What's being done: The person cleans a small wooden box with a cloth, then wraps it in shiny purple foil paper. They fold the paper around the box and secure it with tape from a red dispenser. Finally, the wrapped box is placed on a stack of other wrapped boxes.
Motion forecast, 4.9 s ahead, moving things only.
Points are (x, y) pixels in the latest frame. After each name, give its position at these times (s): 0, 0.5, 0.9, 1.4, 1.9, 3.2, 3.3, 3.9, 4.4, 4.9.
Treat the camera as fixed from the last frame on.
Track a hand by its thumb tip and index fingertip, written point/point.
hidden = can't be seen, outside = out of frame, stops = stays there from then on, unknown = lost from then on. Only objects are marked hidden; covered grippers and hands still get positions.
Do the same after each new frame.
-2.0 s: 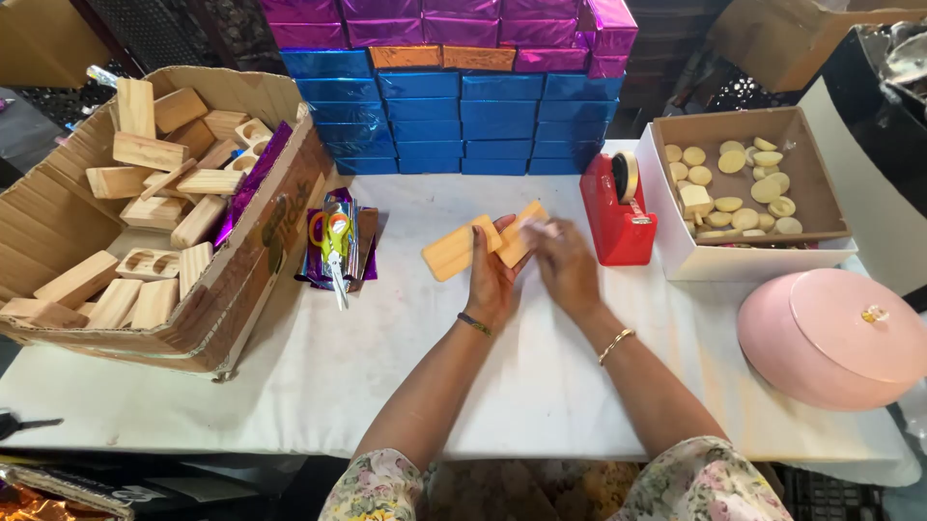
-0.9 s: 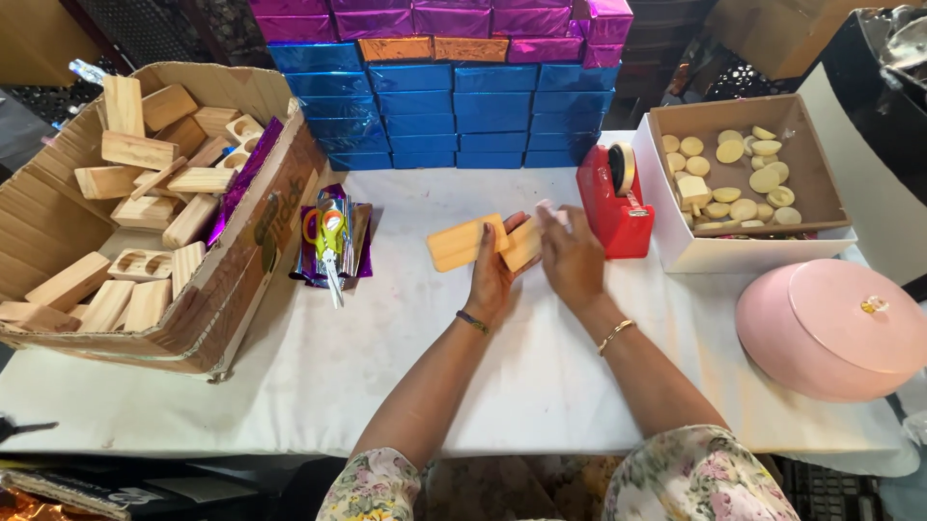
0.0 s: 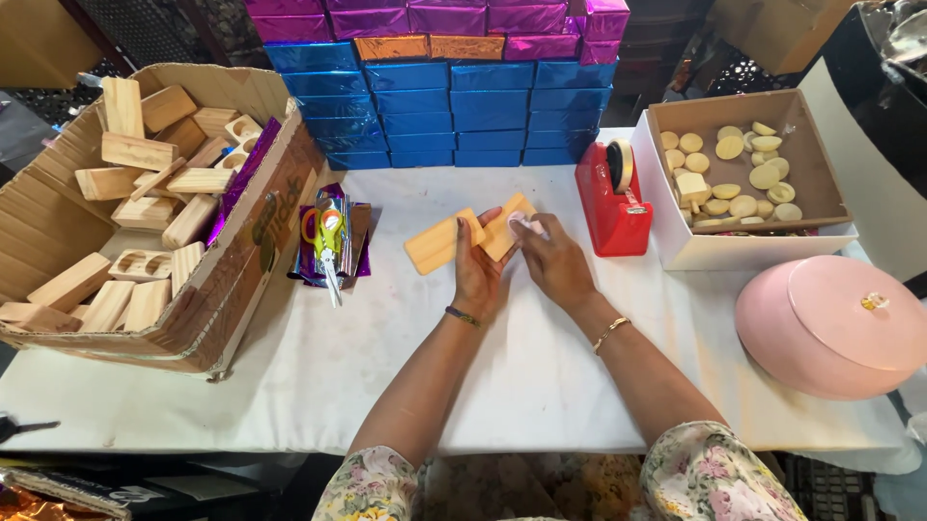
small wooden box with swivel lid: (472, 236) (464, 232) (473, 238) (485, 239) (487, 240) (488, 239) (485, 250) (459, 248) stops
pale pink cloth: (524, 226) (496, 250) (532, 224) (553, 210) (558, 206) (577, 217) (577, 224) (576, 264) stops
left hand: (457, 219)/(496, 209) (453, 217)/(496, 208) (471, 221)/(504, 206) (483, 224)/(510, 211) (483, 223)/(518, 215) (467, 248)/(464, 241) (464, 257)/(459, 242) (527, 274)/(544, 244) (542, 298)/(559, 274) (544, 299)/(560, 273)
right hand: (524, 245)/(512, 221) (503, 271)/(483, 255) (534, 243)/(518, 222) (545, 225)/(540, 203) (550, 219)/(545, 198) (566, 234)/(559, 218) (572, 246)/(569, 227) (698, 161)/(693, 151) (673, 164)/(695, 147) (686, 155)/(681, 127)

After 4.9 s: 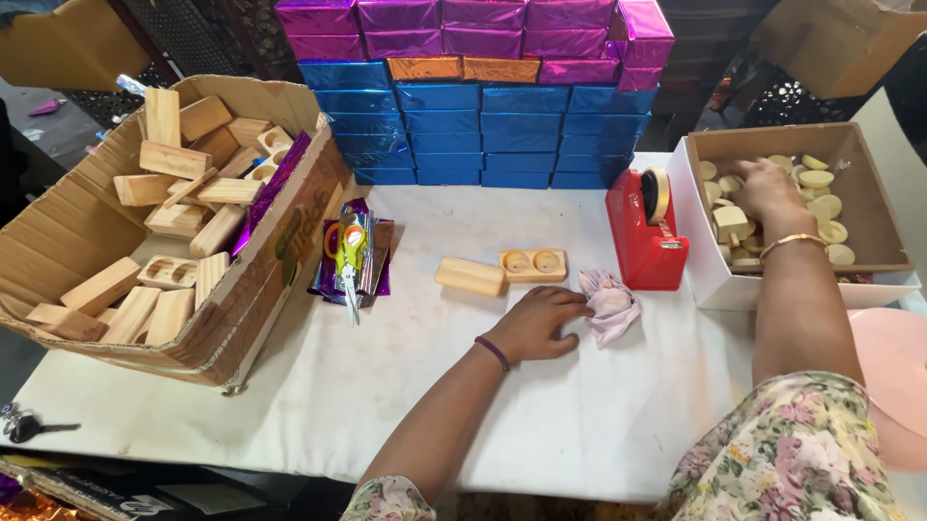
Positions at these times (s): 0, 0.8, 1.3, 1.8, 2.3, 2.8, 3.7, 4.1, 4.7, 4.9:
pale pink cloth: (610, 305) (610, 305) (587, 304) (563, 303) (574, 310) (572, 323) (567, 319) (573, 317) (575, 309) (569, 310)
small round wooden cap: hidden hidden (540, 272) (536, 269) (556, 286) (559, 288) (549, 280) (558, 285) (541, 271) (551, 283)
left hand: (571, 341)/(589, 315) (530, 260)/(558, 285) (527, 261)/(544, 264) (544, 274)/(552, 269) (569, 299)/(563, 272) (571, 302)/(563, 287) (551, 289)/(551, 279) (567, 301)/(557, 274) (546, 280)/(540, 261) (544, 277)/(540, 262)
right hand: (728, 193)/(723, 163) (539, 294)/(544, 282) (568, 298)/(571, 275) (570, 292)/(569, 270) (569, 290)/(567, 269) (569, 299)/(558, 273) (561, 289)/(563, 281) (566, 284)/(563, 280) (573, 290)/(566, 266) (559, 295)/(559, 284)

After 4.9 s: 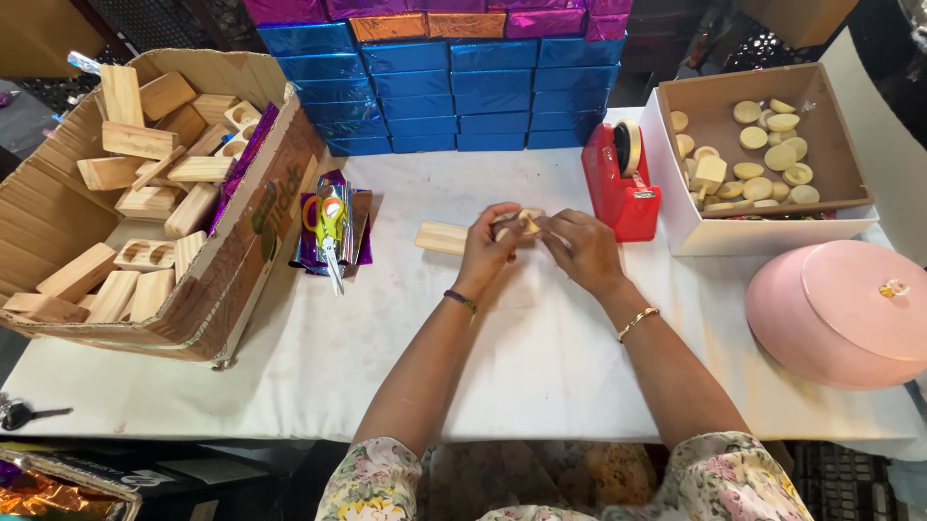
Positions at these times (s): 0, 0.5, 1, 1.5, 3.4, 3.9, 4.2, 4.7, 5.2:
pale pink cloth: (549, 251) (534, 255) (520, 259) (514, 247) (539, 290) (539, 290) (539, 290) (539, 290) (511, 266)
left hand: (524, 222)/(519, 208) (495, 209)/(503, 202) (504, 215)/(529, 209) (512, 229)/(514, 199) (553, 234)/(559, 250) (546, 230)/(554, 245) (547, 229)/(555, 245) (544, 230)/(549, 236) (500, 212)/(510, 215)
right hand: (538, 236)/(537, 225) (547, 236)/(535, 211) (520, 251)/(519, 236) (517, 250)/(512, 243) unknown

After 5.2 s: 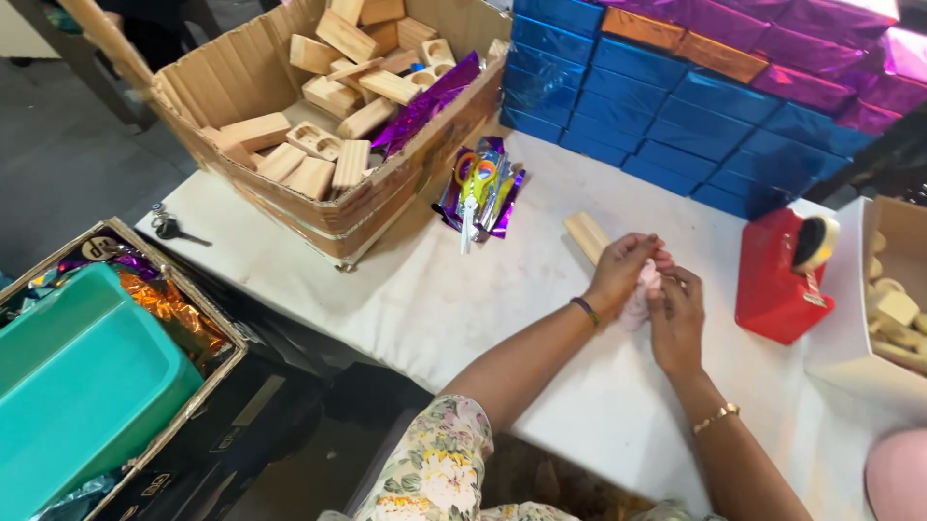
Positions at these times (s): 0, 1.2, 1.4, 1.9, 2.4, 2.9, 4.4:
small wooden box with swivel lid: (588, 237) (588, 237) (588, 237) (588, 237) (588, 237) (588, 237) (665, 270)
pale pink cloth: (642, 294) (651, 337) (650, 336) (649, 332) (648, 328) (709, 297) outside
small round wooden cap: hidden hidden hidden hidden hidden (683, 268) (647, 256)
left hand: (653, 237)/(659, 244) (703, 299)/(710, 262) (647, 229)/(674, 231) (655, 232)/(678, 235) (673, 239)/(709, 229) (689, 271)/(701, 265) (623, 228)/(587, 204)
right hand: (647, 290)/(650, 277) (644, 299)/(636, 289) (643, 296)/(642, 282) (651, 302)/(647, 287) (661, 300)/(652, 283) (712, 272)/(703, 269) (707, 287)/(746, 261)

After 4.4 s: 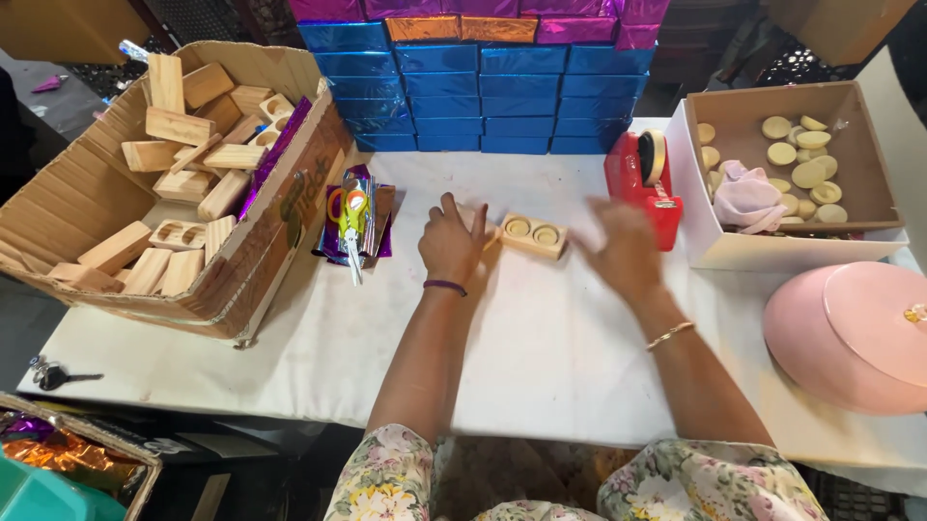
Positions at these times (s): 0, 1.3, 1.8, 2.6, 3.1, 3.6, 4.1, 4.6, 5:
small wooden box with swivel lid: (521, 236) (524, 249) (527, 249) (532, 251) (533, 252) (530, 254) (542, 239) (553, 232) (545, 221)
shiny purple foil sheet: hidden hidden hidden (380, 212) (362, 195) (411, 185) (426, 143) (447, 205) (460, 255)
shiny purple foil sheet: hidden hidden hidden hidden hidden hidden hidden (439, 107) (436, 202)
green and orange scissors: (350, 226) (352, 205) (348, 195) hidden hidden hidden (361, 220) stops
left hand: (485, 211)/(449, 201) (375, 217)/(367, 212) (370, 203)/(367, 206) (368, 201)/(359, 202) (348, 185)/(344, 190) (374, 178)/(367, 179) (416, 171)/(409, 170) (510, 231)/(508, 226) (553, 268)/(551, 266)
right hand: (571, 235)/(592, 200) (538, 268)/(551, 231) (539, 270)/(553, 232) (548, 274)/(561, 234) (549, 274)/(563, 235) (547, 274)/(560, 235) (551, 260)/(571, 218) (561, 251)/(583, 216) (558, 271)/(549, 232)

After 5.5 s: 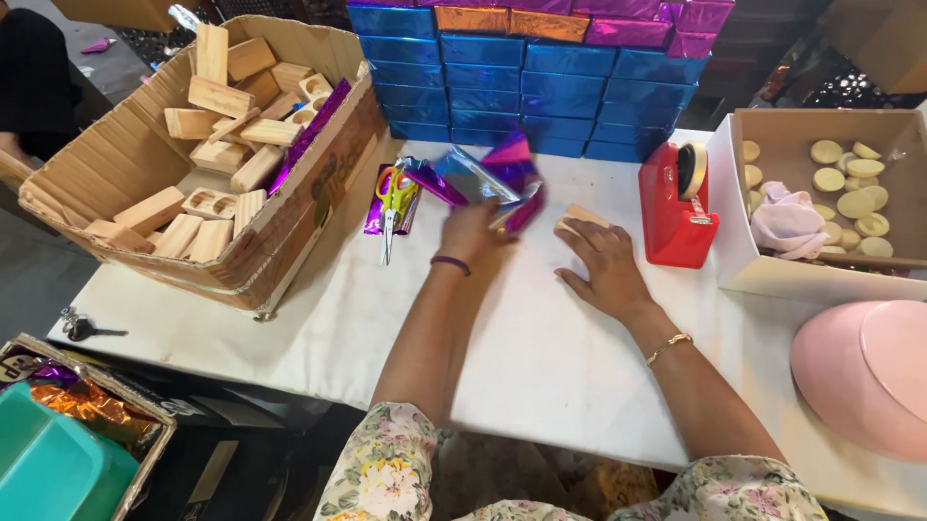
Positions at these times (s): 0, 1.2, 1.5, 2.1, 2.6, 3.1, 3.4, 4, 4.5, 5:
small wooden box with swivel lid: (584, 219) (584, 219) (584, 219) (584, 219) (584, 219) (584, 219) (595, 232) (598, 231) (604, 232) (614, 209)
shiny purple foil sheet: (510, 181) (565, 212) (512, 226) (520, 225) (524, 224) (525, 225) (529, 235) (516, 208) (525, 214) (553, 242)
shiny purple foil sheet: (446, 178) (459, 145) (381, 144) (394, 147) (379, 136) (370, 178) (381, 177) stops
left hand: (516, 242)/(498, 207) (402, 174)/(408, 150) (368, 193)/(363, 171) (393, 197)/(386, 181) (389, 173)/(388, 179) (427, 160)/(416, 149) (519, 263)/(523, 205) (521, 265)/(515, 209) (540, 278)/(533, 210) (547, 306)/(561, 231)
right hand: (558, 274)/(560, 236) (561, 267)/(560, 260) (531, 298)/(522, 283) (538, 299)/(527, 282) (542, 298)/(531, 281) (541, 304)/(534, 283) (575, 249)/(595, 211) (596, 247)/(620, 216) (601, 252)/(626, 225) (602, 240)/(632, 205)

